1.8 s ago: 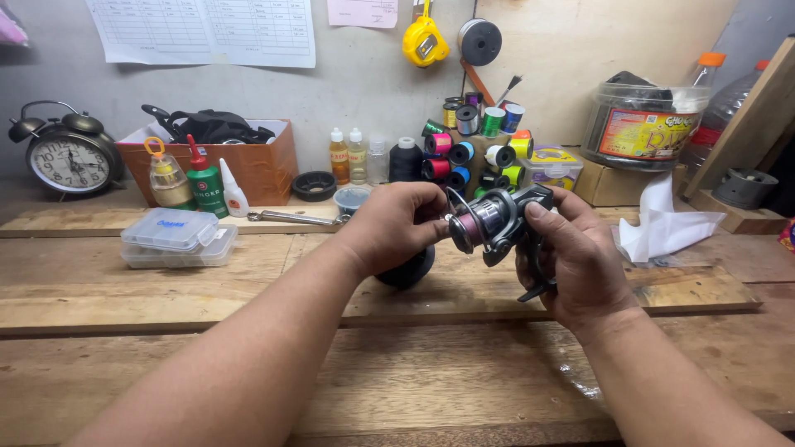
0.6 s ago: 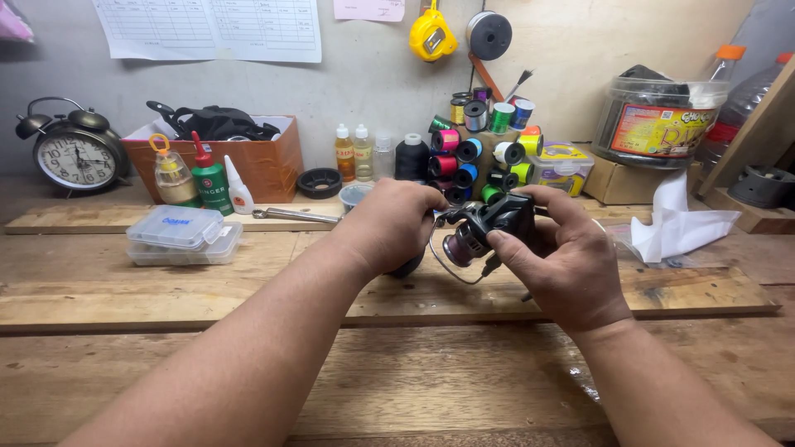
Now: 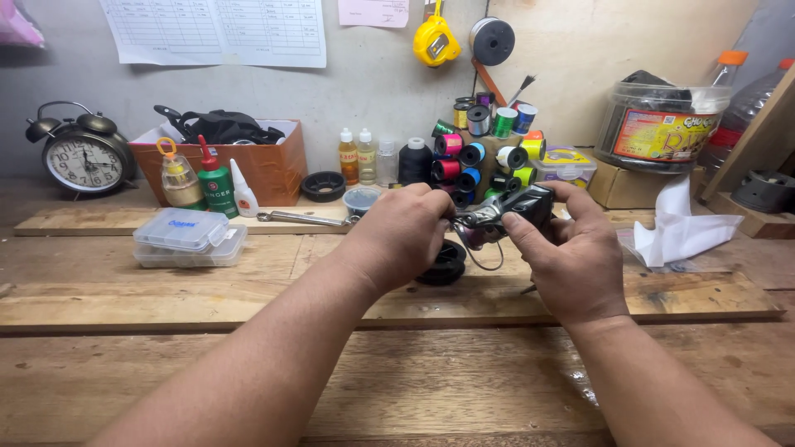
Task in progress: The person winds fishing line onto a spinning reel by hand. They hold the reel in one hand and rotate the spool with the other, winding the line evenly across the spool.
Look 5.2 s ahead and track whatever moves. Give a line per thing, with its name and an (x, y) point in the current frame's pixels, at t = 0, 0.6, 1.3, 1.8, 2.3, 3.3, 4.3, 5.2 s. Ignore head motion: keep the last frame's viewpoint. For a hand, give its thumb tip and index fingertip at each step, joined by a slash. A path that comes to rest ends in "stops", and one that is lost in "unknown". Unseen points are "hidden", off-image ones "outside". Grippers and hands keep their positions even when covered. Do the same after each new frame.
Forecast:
black and silver spinning reel: (502, 216) (519, 193) (544, 203) (569, 193) (571, 194) (592, 205) (531, 211) (473, 230)
black plastic line spool: (440, 262) (440, 262) (466, 257) (439, 251) (394, 254) (288, 249) (374, 276) (374, 276)
left hand: (445, 225)/(443, 217) (477, 253)/(476, 229) (467, 267)/(473, 256) (446, 273)/(439, 253) (400, 273)/(380, 260) (307, 248)/(278, 249) (474, 207)/(482, 239) (419, 233)/(421, 235)
right hand: (510, 212)/(527, 190) (551, 179)/(553, 190) (587, 188)/(558, 216) (613, 192)/(604, 206) (613, 196)/(601, 209) (630, 212)/(617, 217) (576, 204)/(556, 210) (508, 212)/(502, 201)

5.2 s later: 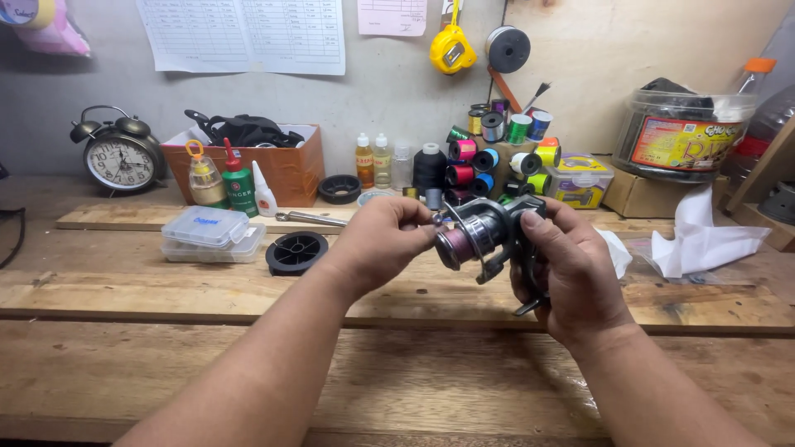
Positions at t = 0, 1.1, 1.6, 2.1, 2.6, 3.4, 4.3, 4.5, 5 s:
black and silver spinning reel: (491, 231) (510, 210) (514, 239) (513, 253) (528, 262) (552, 290) (560, 293) (555, 288) (549, 270)
left hand: (437, 233)/(440, 235) (486, 255)/(483, 260) (461, 237)/(469, 244) (450, 252)/(450, 250) (493, 295)/(488, 303) (519, 343)/(513, 340) (479, 295)/(476, 296) (491, 287)/(499, 290) (471, 262)/(472, 259)
right hand: (526, 213)/(520, 204) (547, 201)/(547, 189) (546, 235)/(547, 223) (555, 243)/(547, 238) (560, 254)/(567, 248) (599, 283)/(593, 265) (609, 285)/(595, 276) (594, 283)/(588, 269) (596, 263)/(585, 257)

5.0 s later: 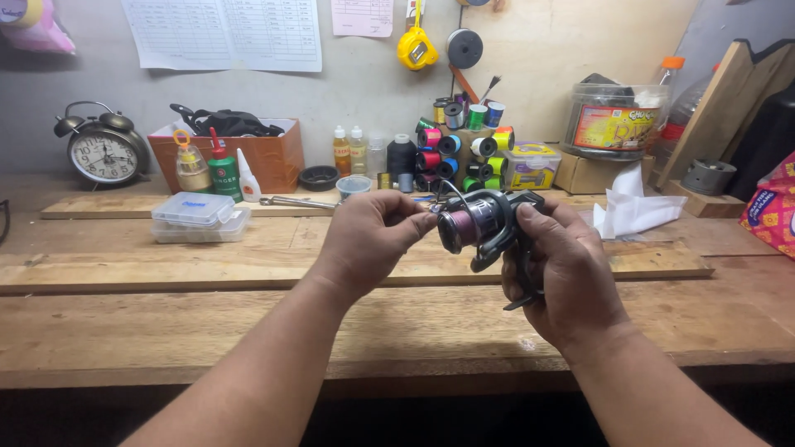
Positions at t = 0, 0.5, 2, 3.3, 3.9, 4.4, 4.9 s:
black and silver spinning reel: (489, 219) (498, 208) (479, 232) (478, 220) (482, 217) (491, 199) (492, 204)
left hand: (426, 216)/(428, 215) (445, 233)/(439, 238) (423, 218)/(431, 214) (422, 208)/(428, 208) (428, 216)/(428, 215) (445, 236)/(443, 236) (461, 246)/(460, 250)
right hand: (524, 208)/(518, 206) (536, 197)/(528, 198) (512, 212)/(509, 209) (512, 209)/(509, 205) (517, 206)/(512, 202) (523, 189)/(518, 185) (519, 192)/(520, 187)

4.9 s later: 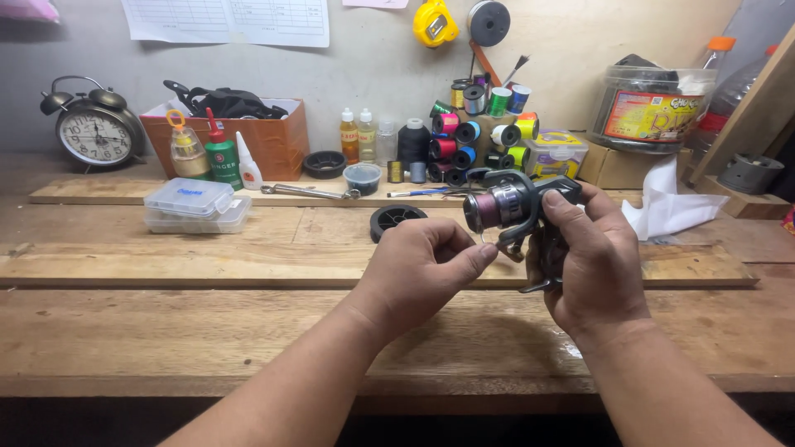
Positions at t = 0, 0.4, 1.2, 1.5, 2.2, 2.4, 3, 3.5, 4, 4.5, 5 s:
black and silver spinning reel: (518, 204) (509, 219) (517, 203) (503, 223) (515, 217) (515, 201) (501, 224) (494, 222) (505, 202) (513, 210) (503, 223)
left hand: (483, 252)/(481, 255) (455, 219)/(457, 207) (491, 259)/(473, 259) (449, 213)/(441, 213) (472, 228)/(475, 228) (492, 256)/(471, 271) (450, 202)/(439, 217) (445, 189)/(427, 226) (493, 247)/(451, 258) (488, 243)/(471, 247) (449, 215)/(446, 215)
right hand: (552, 192)/(551, 185) (537, 209)/(540, 199) (553, 195)/(549, 191) (541, 213)/(534, 211) (547, 206)/(546, 195) (558, 192)/(553, 190) (542, 213)/(536, 213) (521, 213)/(529, 193) (549, 190)/(545, 189) (545, 200)/(544, 196) (544, 213)/(539, 216)

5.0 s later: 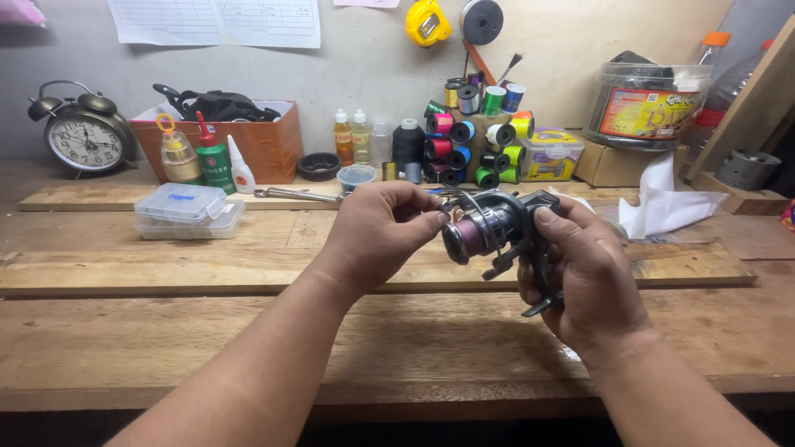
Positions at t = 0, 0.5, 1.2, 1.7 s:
black and silver spinning reel: (499, 225) (509, 207) stops
left hand: (444, 217)/(441, 217) (460, 240)/(452, 249) (454, 227)/(445, 236) (488, 261)/(471, 272)
right hand: (540, 214)/(536, 217) (551, 199)/(549, 206) (553, 198)/(544, 190) (547, 191)/(537, 188)

